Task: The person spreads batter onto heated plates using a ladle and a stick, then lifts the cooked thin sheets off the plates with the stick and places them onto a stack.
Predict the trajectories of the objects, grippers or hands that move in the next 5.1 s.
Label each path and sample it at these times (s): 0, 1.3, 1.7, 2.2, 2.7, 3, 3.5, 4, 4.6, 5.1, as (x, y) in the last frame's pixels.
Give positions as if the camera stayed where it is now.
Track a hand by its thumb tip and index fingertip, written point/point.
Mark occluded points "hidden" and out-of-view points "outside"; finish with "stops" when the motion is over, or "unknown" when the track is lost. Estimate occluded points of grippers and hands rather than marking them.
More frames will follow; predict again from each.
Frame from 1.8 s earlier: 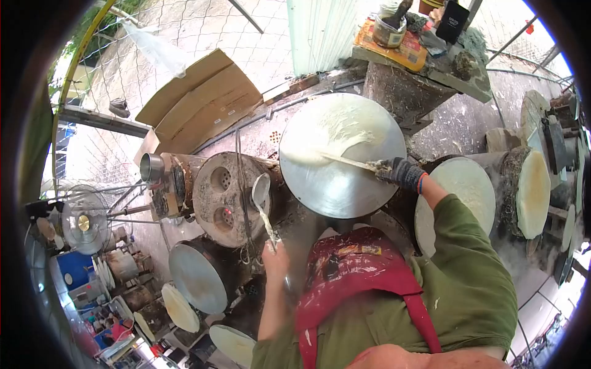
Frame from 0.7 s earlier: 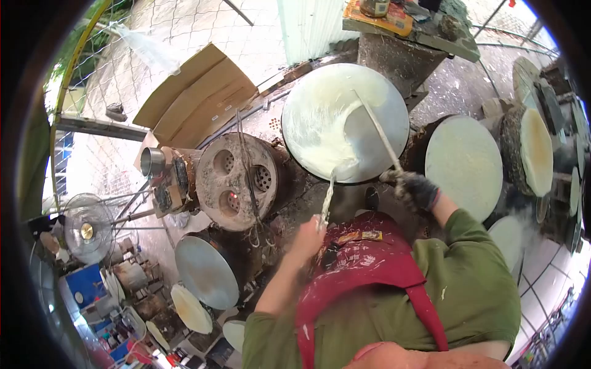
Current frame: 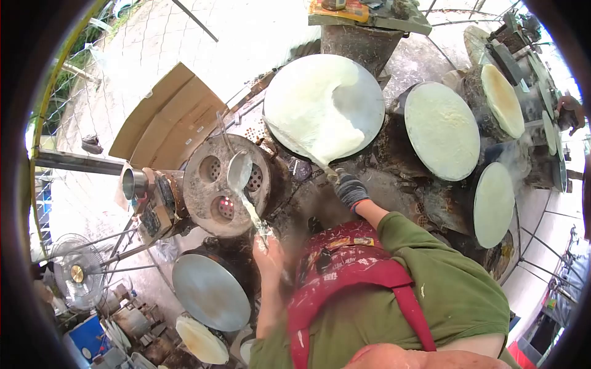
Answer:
metal ladle: (253, 214) (318, 190) (335, 150) (340, 109) (338, 124) (302, 156) (187, 307) (187, 329) (231, 352) (251, 355)
long flat spreading stick: (307, 155) (346, 73) (388, 118) (367, 141) (373, 118) (373, 125) (207, 245) (196, 287) (192, 297) (200, 304)
left hand: (271, 234)/(273, 231) (340, 210)/(343, 213) (346, 162)/(349, 167) (344, 113)/(348, 117) (331, 136)/(338, 140) (293, 185)/(310, 183) (193, 307)/(201, 304) (197, 327)/(198, 330) (243, 353)/(247, 350) (262, 354)/(265, 353)
right hand: (333, 173)/(339, 170) (369, 95)/(370, 90) (397, 134)/(395, 136) (382, 153)/(377, 153) (390, 139)/(386, 142) (394, 144)/(392, 137) (258, 249)/(253, 239) (219, 289)/(220, 282) (210, 295)/(213, 292) (210, 289)/(209, 287)

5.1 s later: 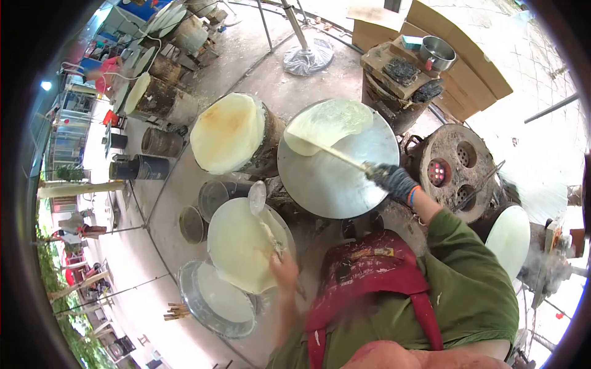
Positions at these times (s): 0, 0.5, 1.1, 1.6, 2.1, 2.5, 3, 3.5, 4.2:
metal ladle: (270, 233) (277, 240) (276, 205) (312, 237) (252, 255) (251, 277) (274, 281) (295, 284) (303, 284)
long flat spreading stick: (334, 152) (339, 125) (341, 165) (351, 191) (301, 196) (321, 203) (355, 202) (378, 167) (339, 130)
left hand: (283, 252)/(283, 251) (292, 255)/(294, 258) (288, 218)/(284, 222) (314, 259)/(310, 260) (264, 278)/(266, 274) (264, 294)/(266, 291) (290, 295)/(292, 292) (311, 297)/(313, 297) (318, 297)/(322, 297)
right hand: (369, 173)/(369, 169) (377, 143)/(377, 147) (382, 147)/(379, 150) (395, 188)/(390, 183) (313, 221)/(316, 217) (339, 229)/(342, 224) (373, 225)/(375, 220) (397, 199)/(399, 195) (379, 151)/(383, 142)

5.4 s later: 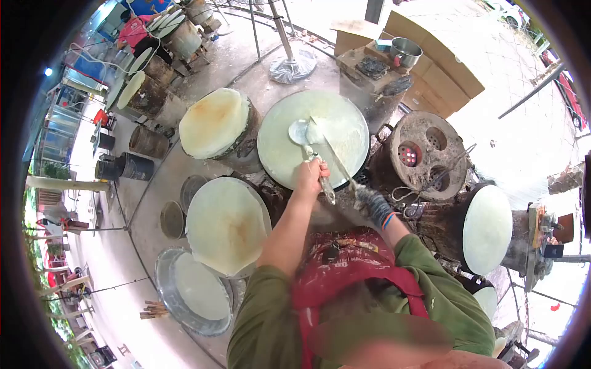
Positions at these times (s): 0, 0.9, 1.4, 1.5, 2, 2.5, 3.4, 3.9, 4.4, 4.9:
metal ladle: (311, 157) (206, 304) (208, 368) (209, 367) (209, 353) (197, 325) (187, 315) (205, 291) (214, 335) (150, 347)
long flat spreading stick: (335, 157) (283, 221) (218, 299) (204, 293) (131, 221) (156, 75) (207, 99) (235, 276) (249, 325) (202, 306)
thin round cooked sheet: (227, 226) (227, 226) (220, 231) (211, 230) (183, 187) (166, 123) (214, 122) stops
left hand: (320, 159)/(322, 162) (212, 316)/(220, 312) outside/(213, 368) outside/(215, 368) (215, 359)/(216, 355) (203, 334)/(205, 330) (193, 322)/(197, 322) (208, 298)/(209, 298) (216, 340)/(218, 342) (152, 350)/(153, 350)
right hand: (360, 190)/(356, 190) (318, 242)/(314, 228) (233, 274)/(221, 269) (220, 268)/(211, 262) (147, 186)/(136, 179) (165, 94)/(168, 88) (229, 130)/(235, 122) (253, 308)/(254, 301) (282, 342)/(280, 338) (241, 334)/(240, 326)

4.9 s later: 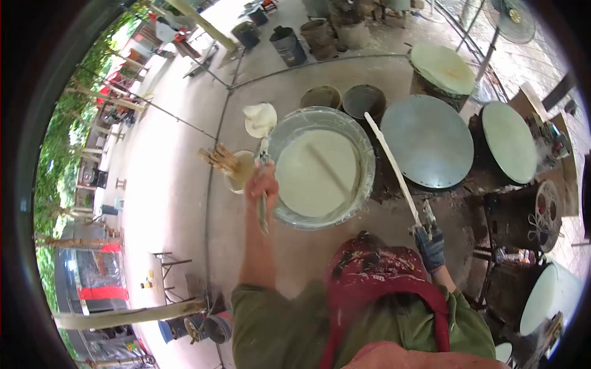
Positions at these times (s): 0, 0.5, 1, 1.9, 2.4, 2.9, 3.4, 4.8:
metal ladle: (262, 157) (388, 97) (442, 124) (364, 146) (377, 163) (379, 176) (382, 159) (347, 209)
long flat spreading stick: (395, 171) (463, 162) (467, 136) (439, 125) (444, 125) (441, 117) (428, 142) (426, 170)
left hand: (255, 163)/(267, 162) (381, 99)/(391, 108) (447, 131)/(442, 133) (368, 159)/(367, 163) (384, 174)/(384, 179) (391, 187)/(390, 192) (388, 169)/(385, 174) (356, 222)/(358, 223)
right hand: (419, 228)/(419, 220) (466, 212)/(465, 207) (477, 173)/(477, 168) (457, 156)/(456, 154) (463, 146)/(458, 143) (462, 132)/(456, 130) (458, 143)/(451, 142) (431, 194)/(431, 191)

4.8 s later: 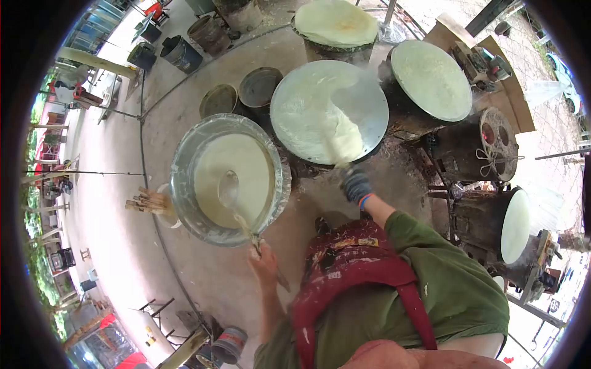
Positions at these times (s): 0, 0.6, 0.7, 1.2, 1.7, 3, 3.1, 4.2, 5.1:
metal ladle: (249, 232) (307, 211) (317, 203) (315, 204) (336, 168) (311, 118) (318, 118) (524, 291) (538, 267)
long flat spreading stick: (332, 148) (371, 122) (375, 108) (336, 65) (388, 105) (367, 112) (351, 144) (465, 317) (531, 308)
thin round cooked sheet: (484, 303) (484, 303) (484, 303) (484, 303) (484, 303) (484, 303) (484, 303) (484, 303) (494, 324)
left hand: (263, 242)/(266, 241) (322, 217)/(325, 218) (331, 211)/(334, 214) (336, 215)/(330, 215) (351, 178)/(353, 181) (309, 141)/(311, 141) (306, 133)/(315, 138) (526, 284)/(522, 296) (539, 264)/(534, 270)
right hand: (345, 172)/(345, 168) (392, 146)/(390, 146) (395, 133)/(395, 132) (365, 81)/(368, 78) (408, 125)/(405, 127) (379, 165)/(377, 165) (378, 182)/(377, 177) (450, 330)/(451, 330) (511, 331)/(513, 331)

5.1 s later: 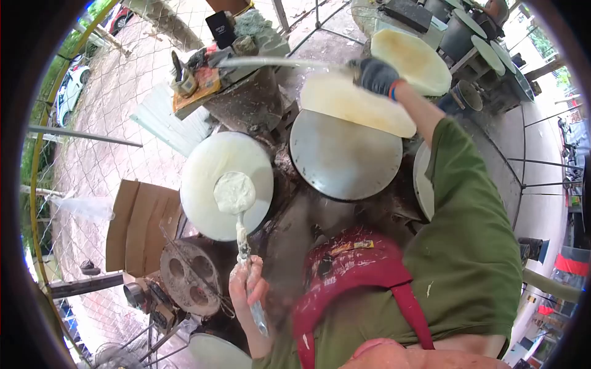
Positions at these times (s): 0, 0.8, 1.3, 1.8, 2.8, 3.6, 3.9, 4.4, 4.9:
metal ladle: (242, 244) (370, 141) (385, 130) (322, 110) (278, 170) (290, 207) (286, 195) (303, 192) (301, 209)
long flat spreading stick: (286, 63) (464, 63) (442, 104) (386, 136) (376, 133) (346, 137) (343, 126) (354, 149) (340, 186)
thin round cooked sheet: (356, 103) (406, 66) stops
left hand: (240, 264)/(257, 259) (369, 164)/(383, 161) (390, 139)/(388, 145) (328, 127)/(319, 118) (286, 191)/(285, 192) (303, 223)/(302, 226) (299, 211)/(296, 215) (309, 207)/(302, 208) (301, 235)/(300, 230)
right hand: (356, 79)/(351, 66) (445, 80)/(449, 82) (446, 111)/(442, 107) (391, 173)/(392, 168) (384, 153)/(381, 152) (383, 149)/(379, 146) (382, 141)/(379, 137) (387, 155)/(381, 151) (349, 195)/(340, 197)

